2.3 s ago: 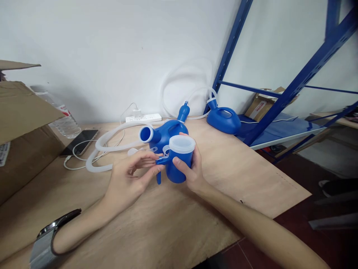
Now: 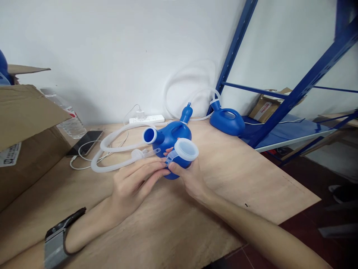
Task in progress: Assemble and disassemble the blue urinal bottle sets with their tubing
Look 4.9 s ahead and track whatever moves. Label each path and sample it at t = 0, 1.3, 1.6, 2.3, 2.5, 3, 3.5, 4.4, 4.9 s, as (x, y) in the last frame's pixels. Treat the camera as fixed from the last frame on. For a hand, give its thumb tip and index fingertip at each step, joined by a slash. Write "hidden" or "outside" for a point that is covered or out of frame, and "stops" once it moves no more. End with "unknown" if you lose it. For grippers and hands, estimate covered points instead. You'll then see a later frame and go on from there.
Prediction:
blue handled cup with translucent lid: (182, 158) (185, 161) (185, 160) (188, 158) (188, 157) (186, 159) (187, 159) (191, 157) (189, 160)
left hand: (164, 172)/(172, 168) (161, 180)/(176, 180) (156, 181)/(170, 178) (163, 174)/(168, 172) (166, 172)/(169, 171) (162, 179)/(169, 176) (164, 170)/(169, 174) (175, 165)/(169, 177) (169, 164)/(170, 172)
right hand: (166, 161)/(171, 151) (164, 165)/(181, 138) (164, 163)/(183, 136) (165, 162)/(182, 139) (165, 160)/(180, 146) (164, 161)/(176, 154) (164, 161)/(175, 156) (168, 159)/(187, 144) (170, 162)/(187, 144)

